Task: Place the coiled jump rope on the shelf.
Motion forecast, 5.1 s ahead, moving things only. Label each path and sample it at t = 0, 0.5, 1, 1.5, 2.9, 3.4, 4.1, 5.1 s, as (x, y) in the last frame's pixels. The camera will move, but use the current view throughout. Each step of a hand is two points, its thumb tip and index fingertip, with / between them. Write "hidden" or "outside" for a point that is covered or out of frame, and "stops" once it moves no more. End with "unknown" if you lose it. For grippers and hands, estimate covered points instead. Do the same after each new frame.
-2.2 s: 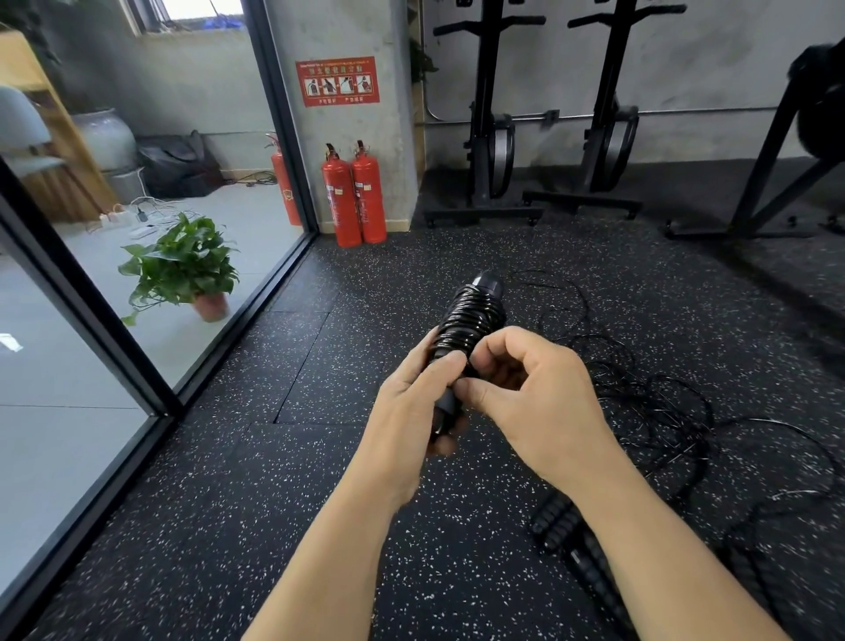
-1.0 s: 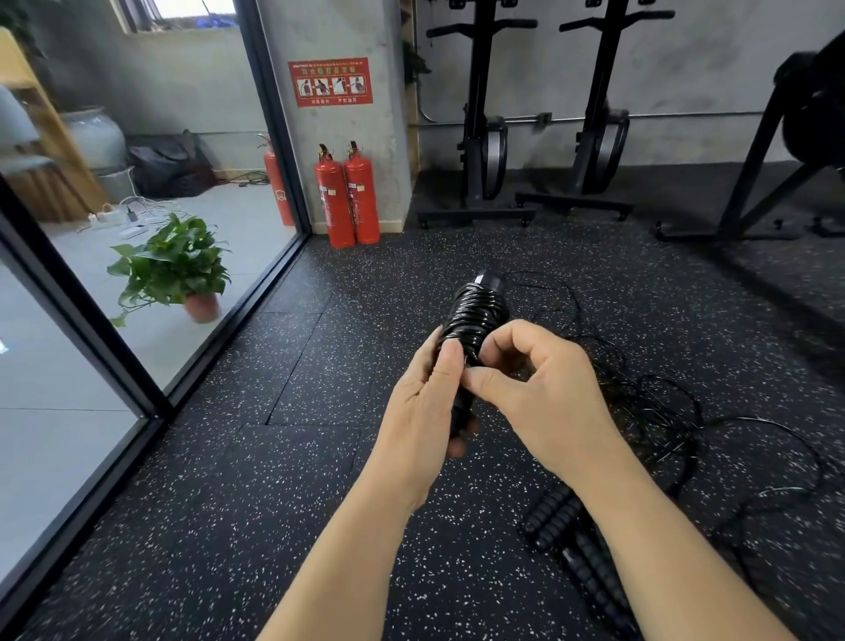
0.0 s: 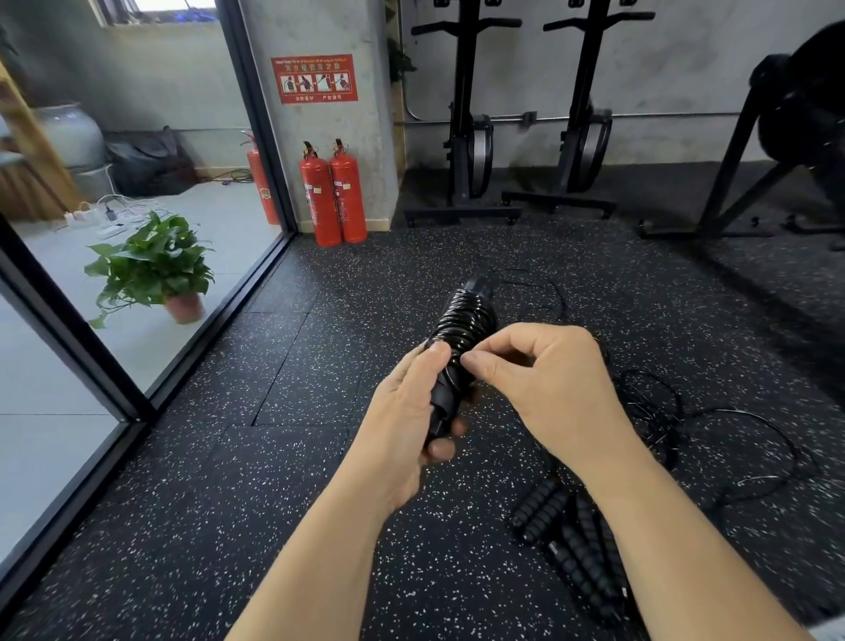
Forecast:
coiled black jump rope: (459, 344) (463, 335) (458, 332) (473, 345) (491, 379) (490, 378) (494, 376) outside
left hand: (446, 345)/(467, 362) (452, 333)/(474, 342) (450, 337)/(462, 328) (464, 347)/(473, 327) (484, 364)/(501, 393) (484, 356)/(503, 387) (483, 355)/(520, 387) outside/(820, 450)
right hand: (464, 355)/(468, 363) (457, 362)/(474, 361) (462, 355)/(470, 369) (477, 362)/(477, 380) (500, 383)/(516, 390) (503, 359)/(519, 388) (491, 368)/(489, 380) outside

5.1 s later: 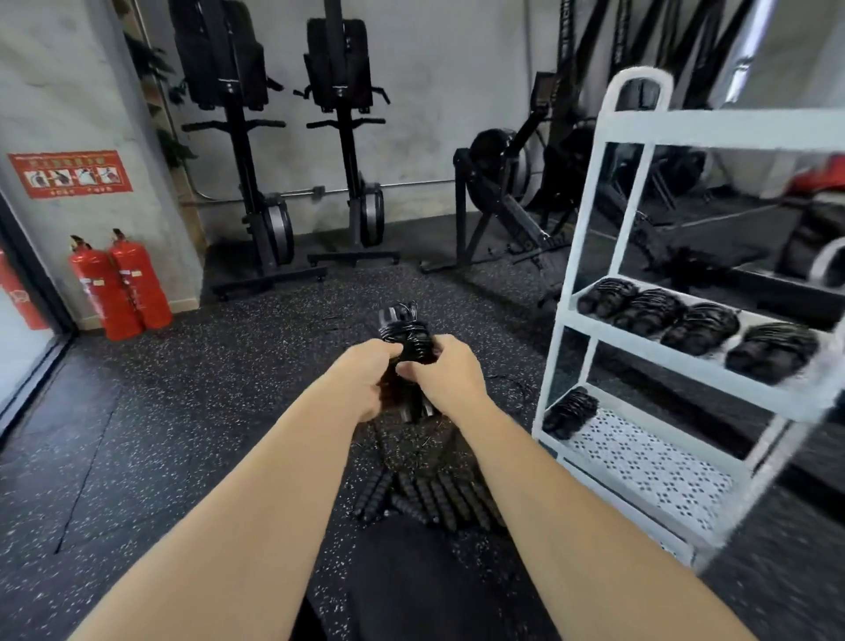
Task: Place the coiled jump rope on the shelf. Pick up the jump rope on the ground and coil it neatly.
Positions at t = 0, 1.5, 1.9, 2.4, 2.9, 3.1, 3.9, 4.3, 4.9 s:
coiled black jump rope: (408, 352) (612, 422) (607, 420) (612, 418) (606, 428) (606, 428) hidden hidden hidden
black jump rope with foam handles: (374, 496) (374, 496) (374, 496) (374, 496) (374, 496) (374, 496) (374, 496) (379, 485) (353, 497)
left hand: (399, 351)/(403, 358) (583, 418)/(587, 412) (580, 420)/(579, 409) (574, 403)/(583, 396) (440, 366)/(438, 357) (387, 372)/(383, 359) (379, 458)/(363, 446) (387, 497)/(367, 481) (355, 510)/(341, 473)
right hand: (400, 363)/(419, 349) (602, 419)/(608, 434) (603, 426)/(611, 435) (589, 412)/(591, 419) (468, 389)/(469, 387) (429, 392)/(424, 392) (399, 445)/(393, 445) (402, 463)/(396, 464) (388, 469)/(383, 472)

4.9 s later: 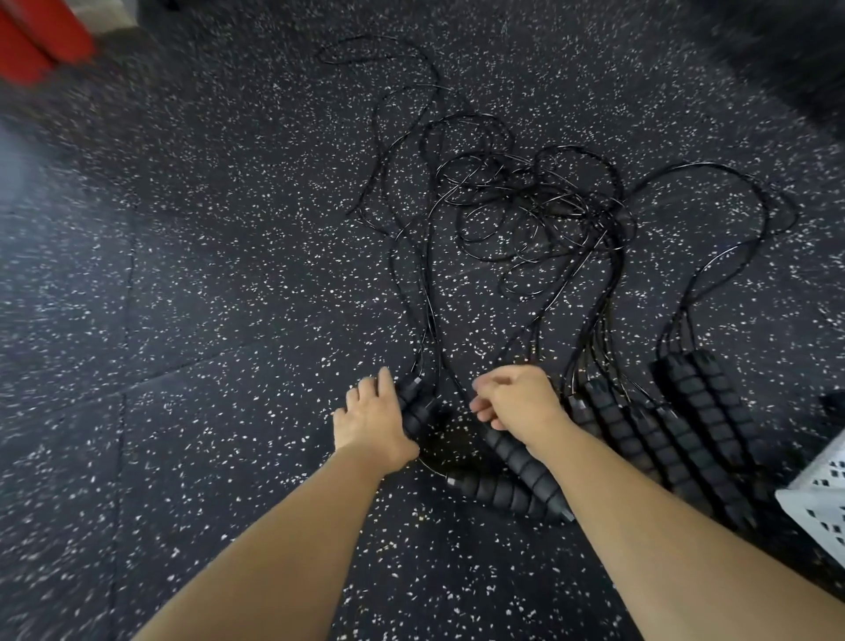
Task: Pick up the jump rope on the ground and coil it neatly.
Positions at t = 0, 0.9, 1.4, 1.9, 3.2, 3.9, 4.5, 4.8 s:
black jump rope with foam handles: (407, 415) outside hidden hidden hidden hidden hidden hidden
left hand: (411, 444)/(381, 366) outside unknown
right hand: (482, 382)/(471, 389) (311, 399)/(277, 421) unknown

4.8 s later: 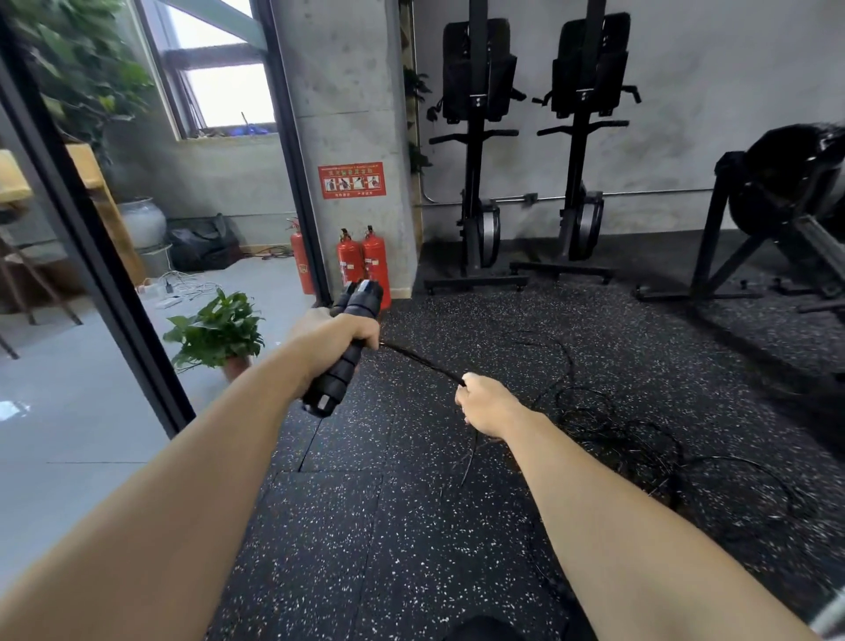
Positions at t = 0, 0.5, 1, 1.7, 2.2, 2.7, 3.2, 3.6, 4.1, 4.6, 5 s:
black jump rope with foam handles: (342, 348) (412, 380) (356, 317) (401, 381) (374, 395) (412, 377) (391, 368) (401, 366) (363, 398) (294, 395) (319, 384)
left hand: (379, 346)/(366, 344) (455, 376)/(436, 378) (396, 317)/(385, 316) (440, 374)/(429, 376) (414, 396)/(397, 397) (450, 365)/(433, 368) (423, 375)/(392, 352) (432, 371)/(401, 344) (399, 400)/(367, 384) (320, 379)/(292, 385) (350, 372)/(322, 372)
right hand: (460, 385)/(461, 399) (429, 375)/(431, 363) (473, 389)/(471, 406) (436, 367)/(438, 363) (478, 357)/(481, 369) (441, 383)/(429, 340) (496, 333)/(493, 363) (452, 366)/(444, 409) (550, 331)/(546, 337) (575, 328)/(580, 367) (531, 317)/(538, 354)

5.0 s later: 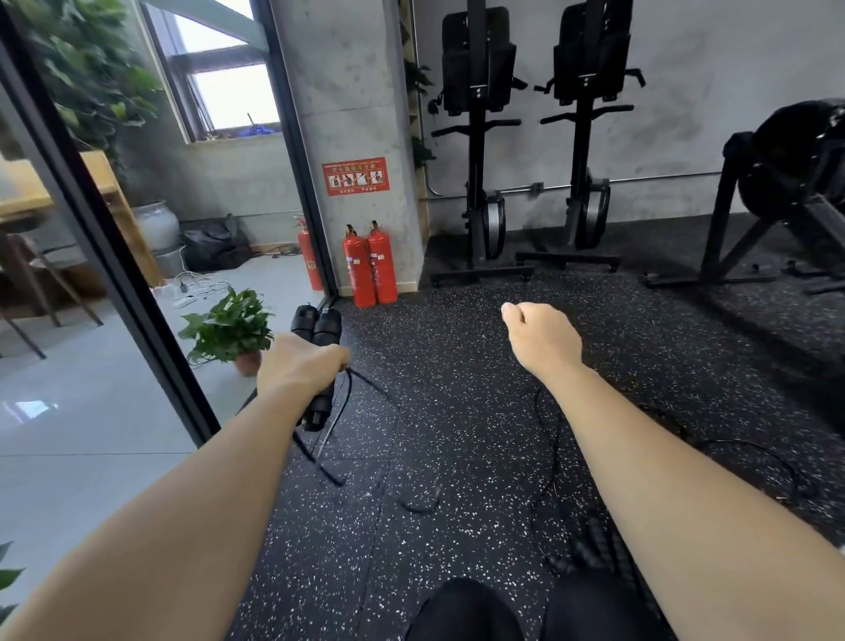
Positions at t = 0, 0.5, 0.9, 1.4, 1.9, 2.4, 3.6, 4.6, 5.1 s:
black jump rope with foam handles: (314, 367) (369, 345) (367, 346) (404, 359) (427, 391) (434, 401) (376, 394) (344, 375) (320, 377)
left hand: (343, 356)/(317, 357) (399, 340)/(378, 337) (398, 347)/(380, 345) (418, 380)/(404, 353) (446, 413)/(424, 386) (477, 420)/(443, 334) (386, 418)/(395, 358) (349, 404)/(368, 354) (333, 406)/(355, 370)
right hand: (514, 300)/(520, 335) (413, 320)/(399, 323) (448, 342)/(441, 351) (471, 318)/(465, 317) (446, 324)/(471, 355) (448, 314)/(479, 342) (417, 299)/(469, 332) (443, 310)/(436, 344) (408, 328)/(418, 372)

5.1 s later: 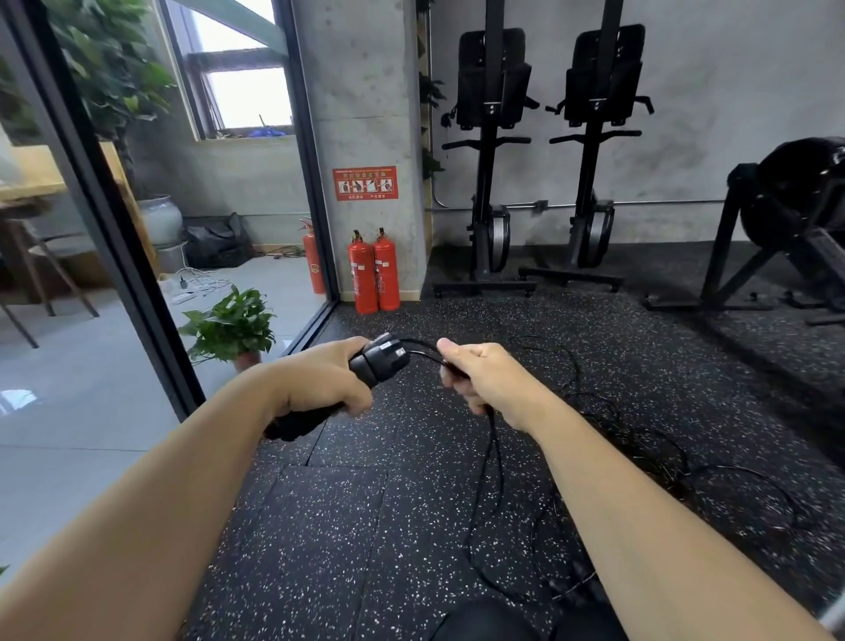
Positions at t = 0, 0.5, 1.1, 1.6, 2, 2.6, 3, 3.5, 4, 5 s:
black jump rope with foam handles: (346, 383) (396, 407) (429, 414) (413, 378) (374, 350) (448, 375) (457, 367) (421, 345) (409, 374) (469, 371)
left hand: (359, 414)/(380, 379) (447, 406)/(423, 395) (476, 409)/(479, 379) (446, 390)/(428, 367) (373, 363)/(363, 341) (450, 378)/(450, 353) (460, 387)/(450, 353) (438, 368)/(409, 347) (445, 395)/(426, 368) (462, 401)/(453, 359)
right hand: (437, 339)/(445, 383) (492, 353)/(497, 386) (462, 376)/(462, 402) (469, 354)/(486, 394) (457, 329)/(491, 353) (434, 299)/(490, 321) (455, 353)/(469, 359) (428, 344)/(440, 374) (440, 340)/(447, 376) (443, 287)/(501, 317)

